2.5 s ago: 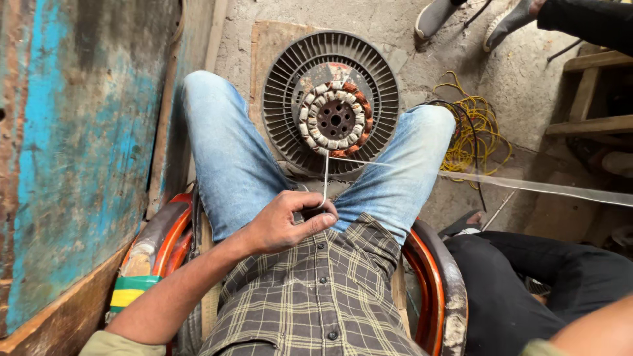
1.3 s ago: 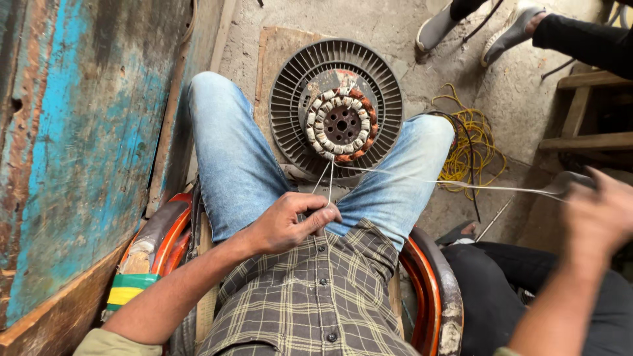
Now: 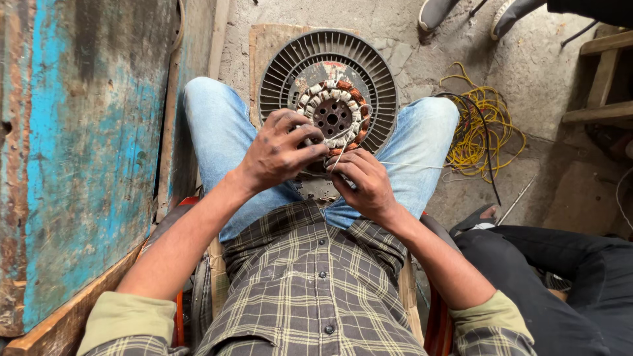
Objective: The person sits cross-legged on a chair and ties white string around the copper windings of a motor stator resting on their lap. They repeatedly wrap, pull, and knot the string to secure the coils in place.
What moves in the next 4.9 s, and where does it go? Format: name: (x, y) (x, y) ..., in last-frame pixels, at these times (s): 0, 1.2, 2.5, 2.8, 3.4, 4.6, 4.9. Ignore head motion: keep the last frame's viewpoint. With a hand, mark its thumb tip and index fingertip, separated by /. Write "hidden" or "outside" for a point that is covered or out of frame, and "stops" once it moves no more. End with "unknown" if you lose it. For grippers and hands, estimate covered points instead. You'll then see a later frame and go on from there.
white string: (341, 155) (328, 142) (368, 228) (338, 173) (323, 181) (338, 186) (350, 170)
left hand: (318, 155)/(326, 147) (322, 159)/(317, 149) (316, 150)/(322, 144) (319, 155)/(323, 147) (324, 160)/(325, 143) (332, 200)/(329, 187) (297, 178)/(302, 170)
right hand: (331, 174)/(332, 167) (335, 142)/(340, 139) outside/(502, 330) (351, 175)/(362, 161) (316, 206)/(328, 203) (355, 210)/(356, 212) (412, 161)/(404, 165)

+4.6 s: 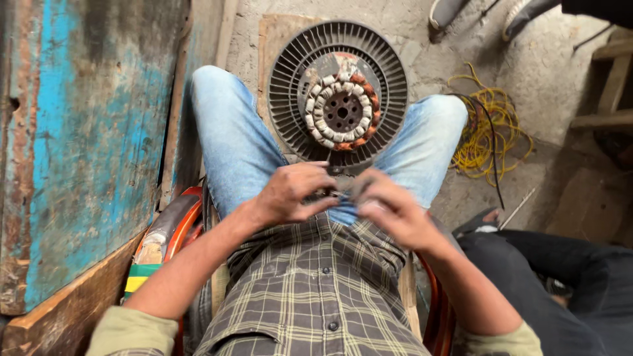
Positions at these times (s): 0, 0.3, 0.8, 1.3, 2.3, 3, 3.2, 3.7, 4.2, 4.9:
white string: (342, 184) (354, 169) (319, 167) (301, 171) (323, 196) (275, 142) (247, 145) (248, 149) (247, 143) (242, 139)
left hand: (335, 198)/(333, 186) (301, 176)/(306, 168) (247, 146)/(258, 144) (264, 163)/(280, 163) (297, 204)/(316, 200) (218, 131)/(212, 119) (318, 239)/(332, 212) (323, 237)/(330, 211) (318, 204)/(305, 163) (337, 231)/(341, 219)
right hand: (359, 209)/(360, 210) (417, 161)/(408, 164) (390, 173)/(389, 169) (379, 179)/(379, 172) (354, 203)/(354, 194) (393, 175)/(393, 167) (336, 226)/(337, 219) (338, 227)/(339, 218) (353, 211)/(356, 204) (402, 176)/(404, 161)

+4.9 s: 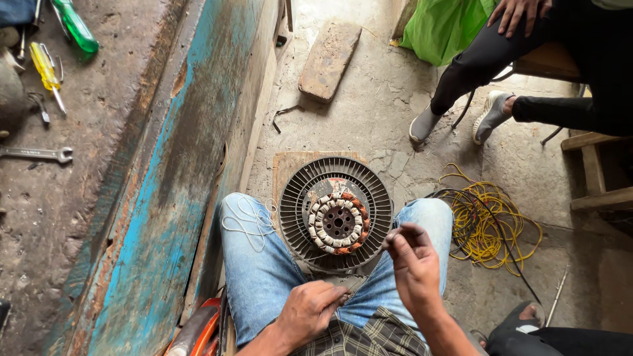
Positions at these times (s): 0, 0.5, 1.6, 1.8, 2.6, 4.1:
white string: (255, 226) (256, 230) (346, 258) (247, 222) (246, 220) (254, 220)
left hand: (344, 303)/(346, 291) (340, 282)/(343, 266) (341, 269)/(340, 266) (334, 258)/(331, 254) (329, 257)/(324, 250) (328, 255)/(336, 244)
right hand: (395, 244)/(394, 231) (348, 277)/(347, 263) (354, 261)/(360, 256) (356, 253)/(359, 249) (352, 234)/(354, 231) (344, 235)/(343, 227)

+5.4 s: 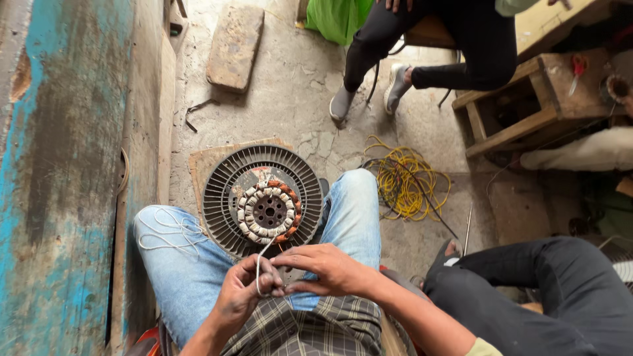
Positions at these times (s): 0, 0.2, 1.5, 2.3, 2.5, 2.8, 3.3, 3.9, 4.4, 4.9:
white string: (260, 259) (248, 258) (277, 238) (272, 249) (284, 244) (274, 248) (330, 225) (295, 232) (294, 236) (329, 224)
left hand: (269, 276)/(271, 274) (250, 257)/(263, 257) (264, 257)/(267, 260) (270, 260)/(269, 264) (270, 262)/(270, 264) (271, 262)/(270, 264) (271, 257)/(271, 257) (271, 258)/(270, 257) (282, 263)/(284, 254) (271, 256)/(273, 244)
right hand: (290, 289)/(275, 262) (317, 263)/(313, 256) (332, 240)/(344, 240) (304, 241)/(309, 236) (368, 216)/(373, 211) (299, 250)/(303, 238) (530, 201)/(535, 196) (330, 227)/(331, 225) (341, 233)/(341, 227) (286, 255)/(281, 249)

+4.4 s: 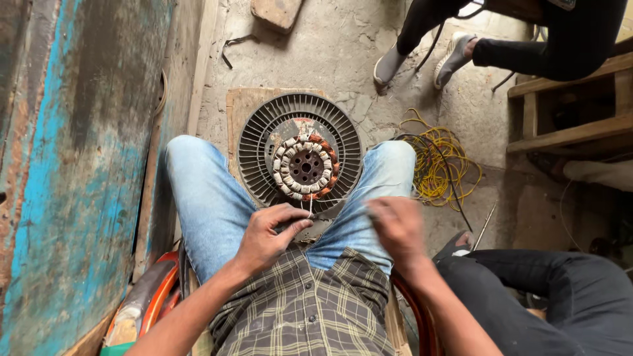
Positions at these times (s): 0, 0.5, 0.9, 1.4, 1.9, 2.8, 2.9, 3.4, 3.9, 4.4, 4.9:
white string: (321, 202) (361, 198) (299, 207) (296, 187) (299, 185) (305, 174) (305, 174) (312, 206) (303, 223) (308, 215) (315, 238)
left hand: (306, 224)/(308, 217) (298, 215)/(302, 204) (289, 200)/(292, 186) (297, 201)/(292, 192) (301, 200)/(292, 190) (289, 202)/(303, 194) (293, 199)/(302, 192) (298, 196)/(305, 188) (306, 209)/(303, 195) (301, 209)/(304, 201) (303, 243)/(303, 236)
right hand: (369, 210)/(370, 204) (310, 218)/(307, 211) (309, 218)/(310, 210) (311, 190)/(314, 184) (310, 190)/(315, 184) (321, 199)/(332, 192) (320, 206)/(325, 196) (314, 222)/(320, 212) (304, 250)/(307, 241) (317, 226)/(320, 203) (330, 247)/(327, 250)

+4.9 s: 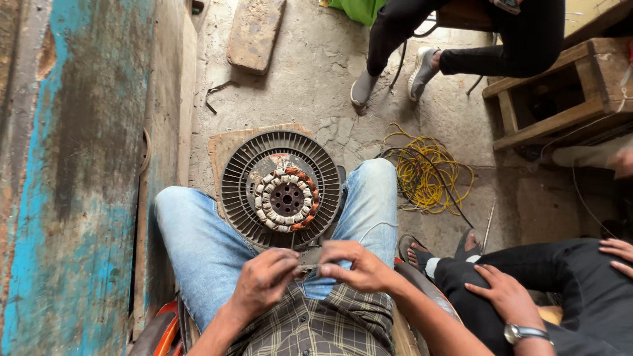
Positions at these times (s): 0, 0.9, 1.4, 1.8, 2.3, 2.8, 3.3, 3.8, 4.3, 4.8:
white string: (309, 265) (287, 266) (265, 247) (263, 206) (252, 214) (243, 214) (233, 212) (251, 235) (261, 247) (218, 216)
left hand: (298, 271)/(297, 264) (279, 275)/(288, 265) (293, 290)/(295, 271) (265, 259)/(237, 228) (256, 241)/(231, 216) (216, 233)/(199, 214) (195, 227)/(183, 217) (225, 249)/(230, 238) (243, 260)/(243, 262) (272, 250)/(267, 240)
right hand: (323, 272)/(322, 275) (308, 265)/(308, 260) (304, 279)/(303, 274) (320, 250)/(318, 247) (334, 232)/(329, 227) (334, 222)/(332, 220) (348, 210)/(347, 203) (316, 230)/(315, 222) (343, 196)/(344, 188) (322, 226)/(312, 216)

